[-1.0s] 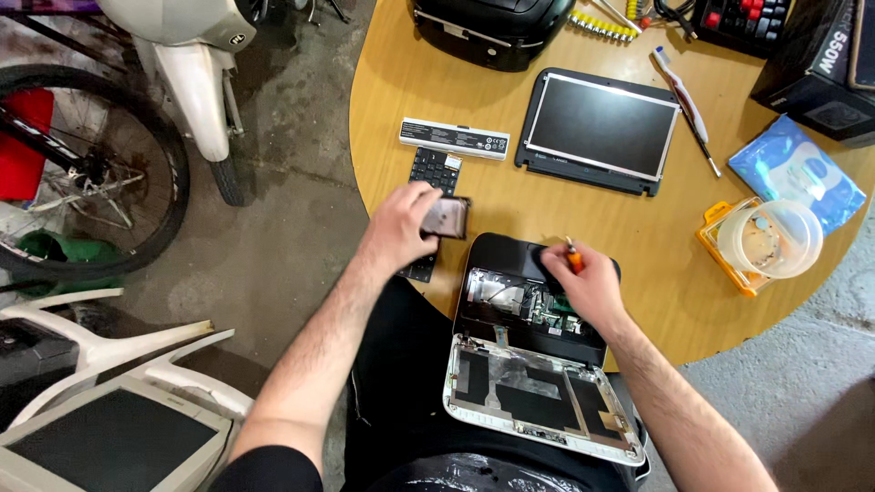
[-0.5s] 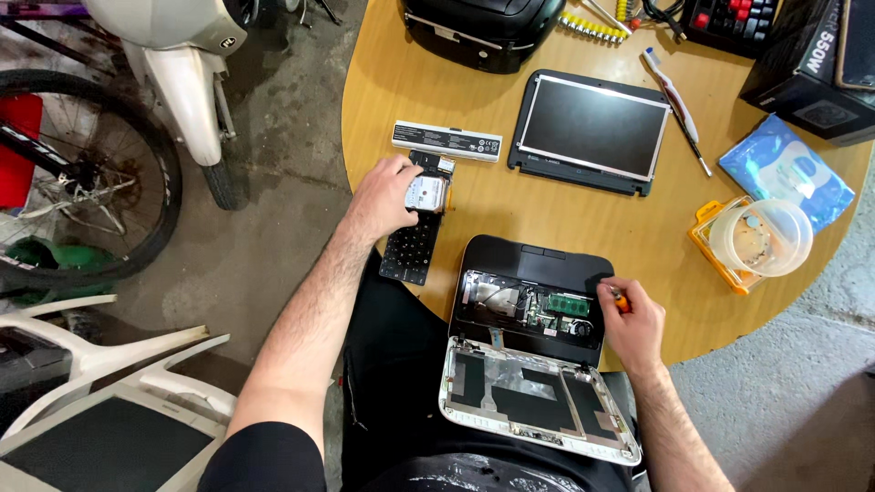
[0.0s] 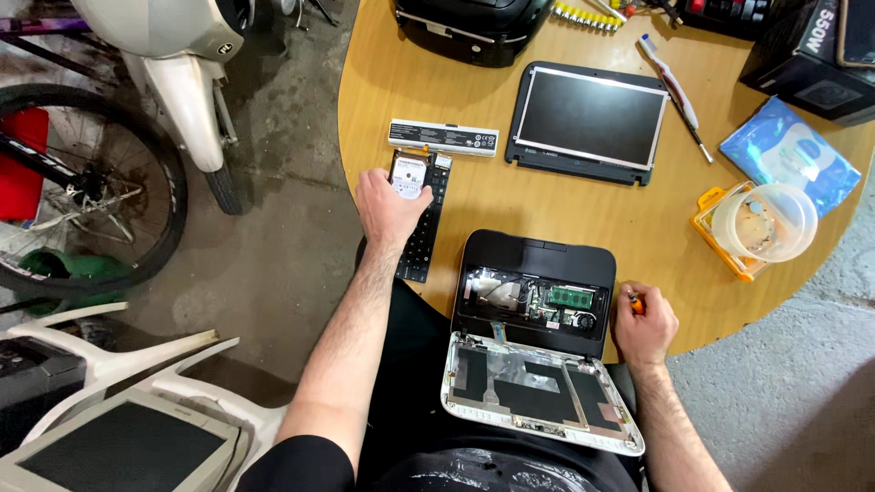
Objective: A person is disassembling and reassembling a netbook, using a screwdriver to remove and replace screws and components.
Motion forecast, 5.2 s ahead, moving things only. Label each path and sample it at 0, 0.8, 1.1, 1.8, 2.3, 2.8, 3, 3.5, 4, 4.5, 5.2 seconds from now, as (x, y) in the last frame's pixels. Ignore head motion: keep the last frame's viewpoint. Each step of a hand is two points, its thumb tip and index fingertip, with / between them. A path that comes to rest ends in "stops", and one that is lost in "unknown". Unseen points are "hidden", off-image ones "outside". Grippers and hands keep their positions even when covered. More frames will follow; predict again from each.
small orange screwdriver: (636, 302) (633, 301) (648, 315) (633, 327) (626, 272) (635, 270) (638, 274) (632, 273) (617, 275) (641, 273) (664, 268)
black netbook palmrest cover: (533, 292) (533, 292) (533, 292) (533, 287) (535, 285) (535, 286) (537, 286) (532, 285) (518, 282) (544, 288) (560, 286)
left hand: (426, 195)/(390, 182) (440, 202)/(399, 170) (491, 300)/(483, 293) (470, 294)/(465, 272) (481, 264)/(473, 233) (463, 255)/(470, 248) (466, 256)/(471, 244) (464, 248)/(467, 238) (447, 242)/(454, 235) (470, 254)/(475, 246) (484, 252)/(489, 236)
right hand: (625, 285)/(628, 287) (623, 285)/(626, 290) (628, 304)/(620, 308) (619, 321)/(616, 303) (616, 267)/(615, 249) (617, 272)/(620, 265) (622, 280)/(624, 263) (619, 274)/(618, 261) (602, 277)/(604, 259) (627, 271)/(618, 267) (653, 271)/(645, 273)

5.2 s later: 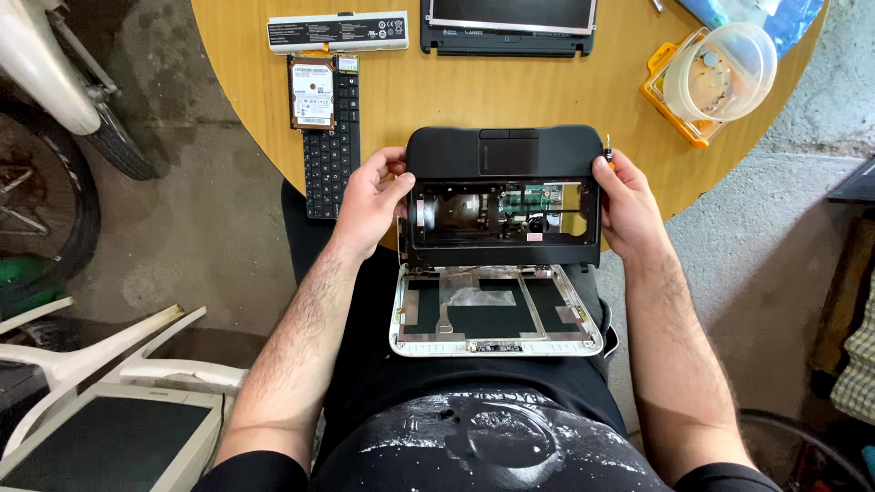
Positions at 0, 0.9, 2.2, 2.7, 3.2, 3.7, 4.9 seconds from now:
small orange screwdriver: (608, 156) (609, 177) (620, 152) (597, 172) (628, 196) (626, 211) (544, 158)
black netbook palmrest cover: (503, 197) (489, 125) (466, 173) (451, 158) (509, 194) (512, 174) (423, 157)
left hand: (409, 175)/(412, 155) (406, 195)/(431, 179) (321, 104)/(405, 136) (396, 212)/(392, 199) (415, 194)/(424, 196) (423, 183)/(436, 198) (367, 215)/(366, 196)
right hand: (597, 161)/(589, 165) (575, 173)/(592, 153) (573, 147)/(599, 164) (552, 180)/(585, 189) (588, 174)/(587, 192) (609, 184)/(592, 213) (513, 160)/(517, 173)

